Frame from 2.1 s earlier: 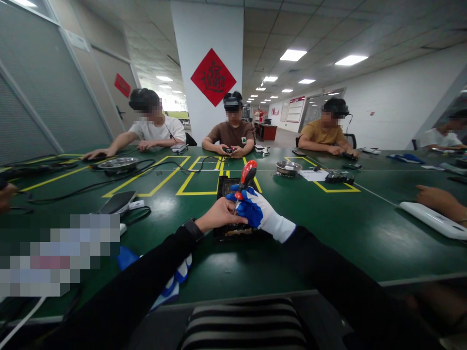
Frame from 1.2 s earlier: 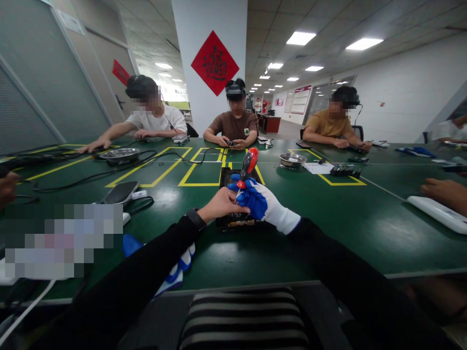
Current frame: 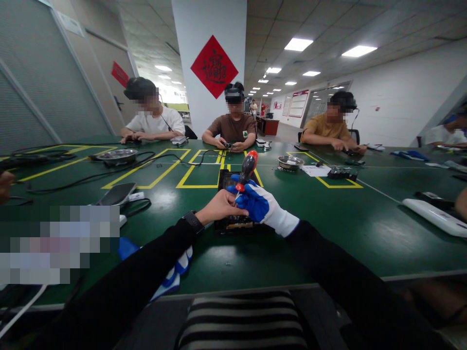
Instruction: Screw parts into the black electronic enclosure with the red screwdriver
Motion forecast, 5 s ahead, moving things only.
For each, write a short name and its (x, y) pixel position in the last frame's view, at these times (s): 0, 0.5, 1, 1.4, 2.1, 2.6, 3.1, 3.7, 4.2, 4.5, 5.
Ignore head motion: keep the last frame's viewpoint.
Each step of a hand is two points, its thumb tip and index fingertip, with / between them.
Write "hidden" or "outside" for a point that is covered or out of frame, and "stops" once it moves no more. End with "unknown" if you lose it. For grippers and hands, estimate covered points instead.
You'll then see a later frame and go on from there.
red and black screwdriver: (244, 176) (251, 177) (248, 178) (246, 178) (245, 176) (252, 179) (249, 174) (275, 190) (267, 194) (266, 194) hidden
left hand: (248, 216)/(237, 216) (248, 217)/(239, 218) (248, 217)/(239, 217) (247, 216)/(236, 217) (247, 216)/(238, 217) (247, 216)/(235, 217) (240, 201)/(236, 213) (224, 183)/(225, 186) stops
right hand: (245, 185)/(238, 181) (242, 189)/(240, 183) (241, 190)/(239, 185) (244, 186)/(238, 183) (243, 184)/(237, 183) (242, 189)/(241, 186) (246, 182)/(241, 179) (274, 188)/(271, 182) (274, 193)/(264, 185) (263, 177)/(260, 169) (242, 185)/(240, 185)

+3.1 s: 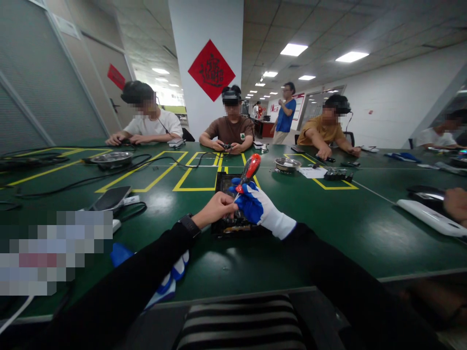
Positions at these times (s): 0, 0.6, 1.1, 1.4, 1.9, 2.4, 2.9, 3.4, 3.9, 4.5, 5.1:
red and black screwdriver: (246, 177) (272, 192) (263, 197) (260, 193) stops
left hand: (237, 204)/(233, 217) (220, 186)/(222, 189) (222, 188)/(222, 189) (221, 187)/(221, 189) (222, 189)/(223, 190) (234, 195)/(235, 193) (238, 197)/(236, 198) (235, 198)/(235, 198) (235, 197)/(235, 195) (234, 194)/(235, 195) (236, 194)/(235, 200)
right hand: (243, 185)/(238, 182) (271, 190)/(268, 185) (271, 195)/(261, 187) (260, 179)/(257, 172) (239, 188)/(237, 188) (241, 193)/(237, 183) (243, 189)/(241, 182) (240, 197)/(238, 193) (242, 196)/(239, 196) (241, 194)/(237, 186) (238, 197)/(240, 197)

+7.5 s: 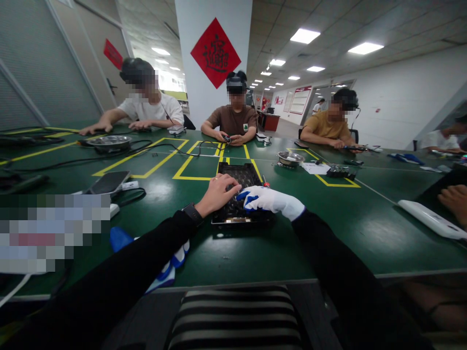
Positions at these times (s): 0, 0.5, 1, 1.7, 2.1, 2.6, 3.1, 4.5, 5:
right hand: (246, 208)/(238, 202) (246, 211)/(241, 207) (245, 209)/(242, 208) (247, 211)/(244, 209) (247, 211)/(245, 210) (246, 210)/(246, 210) (248, 209)/(241, 203) (249, 214)/(240, 210) (249, 214)/(241, 210)

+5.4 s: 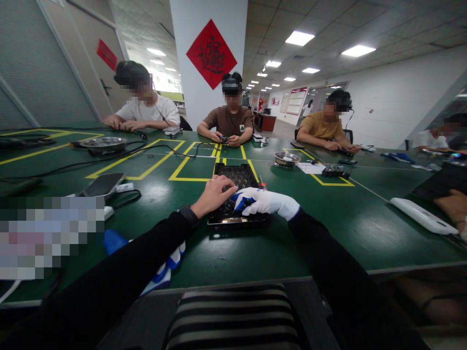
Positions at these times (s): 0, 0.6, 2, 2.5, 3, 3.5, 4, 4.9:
red and black screwdriver: (263, 185) (263, 185) (263, 185) (263, 185) (263, 185) (268, 191) (283, 169) hidden
left hand: (237, 188)/(235, 190) (237, 188)/(235, 191) (227, 189)/(233, 192) (240, 196)/(227, 201) (235, 209)/(231, 206) (232, 200)/(232, 201) (230, 200)/(230, 201) (243, 196)/(239, 199)
right hand: (245, 214)/(237, 210) (246, 216)/(234, 209) (244, 203)/(232, 187) (243, 197)/(236, 181) (269, 184)/(262, 185) (269, 188)/(262, 187) (271, 173)/(271, 168) (268, 165)/(255, 167)

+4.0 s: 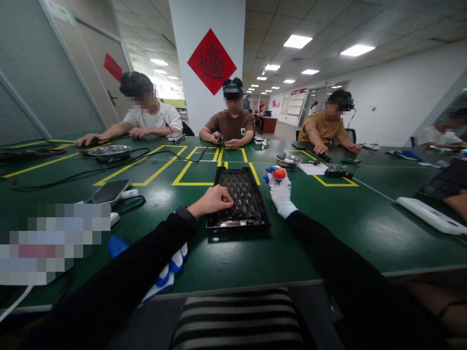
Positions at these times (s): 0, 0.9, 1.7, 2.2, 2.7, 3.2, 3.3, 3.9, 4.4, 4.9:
red and black screwdriver: (277, 175) (257, 171) (251, 170) (258, 168) (257, 169) (258, 171) (258, 171) (257, 169) (278, 170) (272, 175)
left hand: (231, 204)/(232, 205) (244, 199)/(241, 203) (244, 207)/(244, 209) (245, 209)/(243, 210) (245, 210)/(245, 210) (245, 208)/(246, 209) (245, 208)/(246, 209) (245, 205)/(246, 207) (233, 195)/(242, 183) (228, 196)/(239, 198)
right hand: (272, 176)/(271, 171) (268, 168)/(255, 170) (258, 170)/(248, 173) (255, 174)/(251, 176) (254, 175)/(250, 173) (261, 172)/(250, 172) (260, 173)/(249, 172) (259, 174)/(252, 172) (269, 170)/(271, 168) (264, 179)/(266, 177)

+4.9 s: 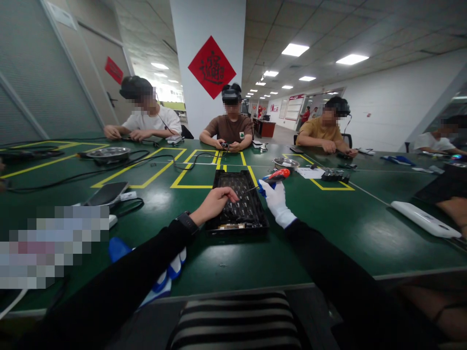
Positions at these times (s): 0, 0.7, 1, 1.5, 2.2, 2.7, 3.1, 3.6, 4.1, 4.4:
red and black screwdriver: (270, 179) (273, 180) (271, 183) (268, 183) (258, 195) stops
left hand: (227, 199)/(237, 201) (231, 194)/(236, 195) (233, 198)/(233, 192) (233, 197)/(232, 198) (235, 201)/(236, 200) (238, 200)/(238, 201) stops
right hand: (262, 182)/(264, 180) (265, 180)/(266, 179) (266, 178)/(265, 181) (266, 179)/(265, 182) (262, 188)/(255, 182) (243, 203)/(240, 199) (243, 199)/(244, 197) (246, 194)/(242, 193) (242, 203)/(242, 202) (247, 203)/(243, 204)

